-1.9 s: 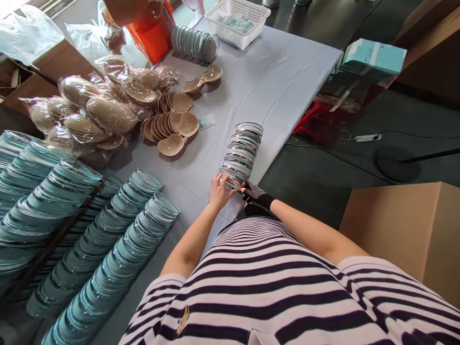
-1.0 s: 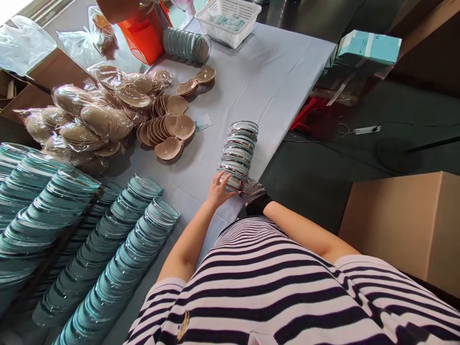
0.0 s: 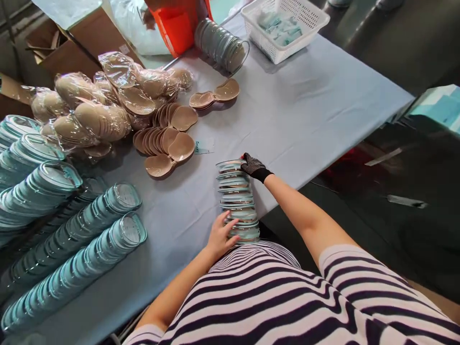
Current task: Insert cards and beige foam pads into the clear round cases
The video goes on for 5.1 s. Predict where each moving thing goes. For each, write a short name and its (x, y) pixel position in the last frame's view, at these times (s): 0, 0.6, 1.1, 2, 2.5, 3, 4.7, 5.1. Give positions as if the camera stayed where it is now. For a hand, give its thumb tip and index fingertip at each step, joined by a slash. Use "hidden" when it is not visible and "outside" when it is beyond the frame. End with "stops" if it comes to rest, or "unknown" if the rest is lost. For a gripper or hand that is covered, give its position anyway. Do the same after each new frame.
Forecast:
left hand: (237, 234)/(236, 217) (229, 164)/(231, 165) (227, 166)/(229, 168) (227, 166)/(228, 170) (229, 167)/(231, 169) (233, 168)/(235, 167) (238, 176)/(236, 162) (238, 179)/(235, 164)
right hand: (241, 167)/(239, 162) (242, 173)/(240, 172) (239, 175)/(244, 174) (240, 171)/(246, 174) (237, 170)/(240, 175) (230, 174)/(231, 175) (245, 183)/(244, 184) (256, 202)/(258, 202)

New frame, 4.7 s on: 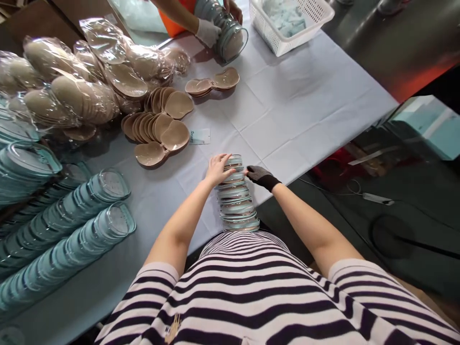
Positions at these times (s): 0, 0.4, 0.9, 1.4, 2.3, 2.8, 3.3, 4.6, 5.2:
stack of clear cases with beige pads: (236, 195) (236, 195) (235, 191) (235, 197) (233, 191) (231, 190) (234, 170) stops
left hand: (234, 168)/(231, 154) (233, 171)/(231, 156) (234, 170)/(235, 155) (235, 173)/(232, 157) (237, 173)/(236, 155) (238, 229)/(243, 209) (234, 210)/(234, 188) (224, 202)/(222, 192) (227, 208)/(230, 206)
right hand: (240, 175)/(238, 177) (249, 194)/(252, 195) unknown

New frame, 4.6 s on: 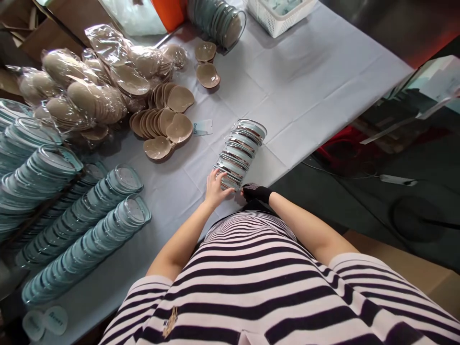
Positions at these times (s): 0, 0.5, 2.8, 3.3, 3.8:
stack of clear cases with beige pads: (239, 155) (238, 155) (240, 155) (312, 86) (344, 36)
left hand: (231, 187)/(228, 177) (234, 193)/(237, 190) (226, 179)/(220, 177) (263, 121)/(273, 122) unknown
right hand: (240, 190)/(242, 194) (238, 191)/(242, 195) (258, 119)/(260, 118) (348, 69)/(355, 33) (345, 54)/(345, 24)

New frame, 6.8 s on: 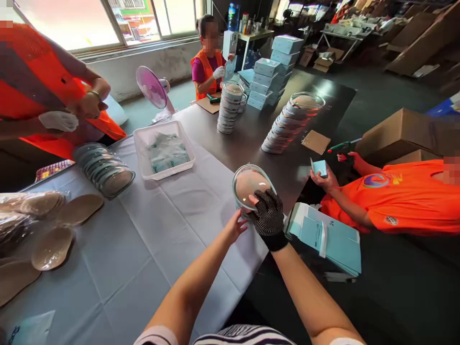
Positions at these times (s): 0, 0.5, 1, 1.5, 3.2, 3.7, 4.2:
stack of clear cases with beige pads: (251, 194) (268, 144) hidden hidden hidden hidden hidden
left hand: (242, 210)/(244, 209) (195, 267)/(192, 267) (167, 313)/(163, 324) unknown
right hand: (250, 205)/(249, 193) (269, 140)/(275, 130) (166, 319)/(158, 325) outside unknown

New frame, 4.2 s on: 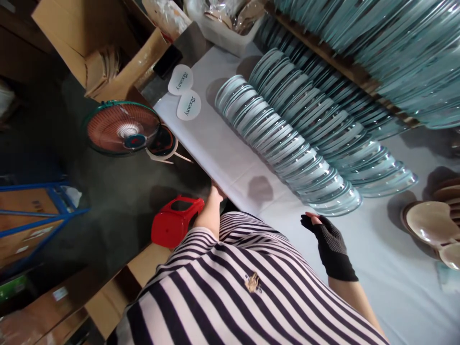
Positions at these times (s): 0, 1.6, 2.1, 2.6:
right hand: (311, 216)/(305, 213) (309, 224)/(304, 220) (303, 230)/(300, 226) (303, 232)/(300, 227)

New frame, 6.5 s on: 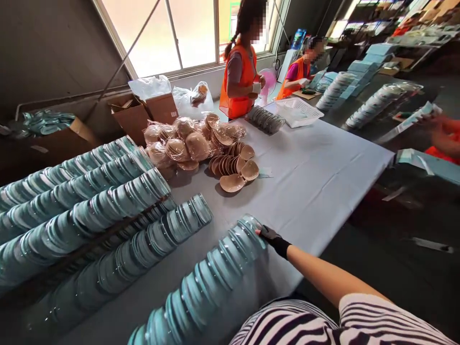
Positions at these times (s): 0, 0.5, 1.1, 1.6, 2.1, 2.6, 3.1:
long row of clear teal cases: (198, 292) (285, 220) (299, 202) (303, 195) (298, 198) (298, 202) (295, 206)

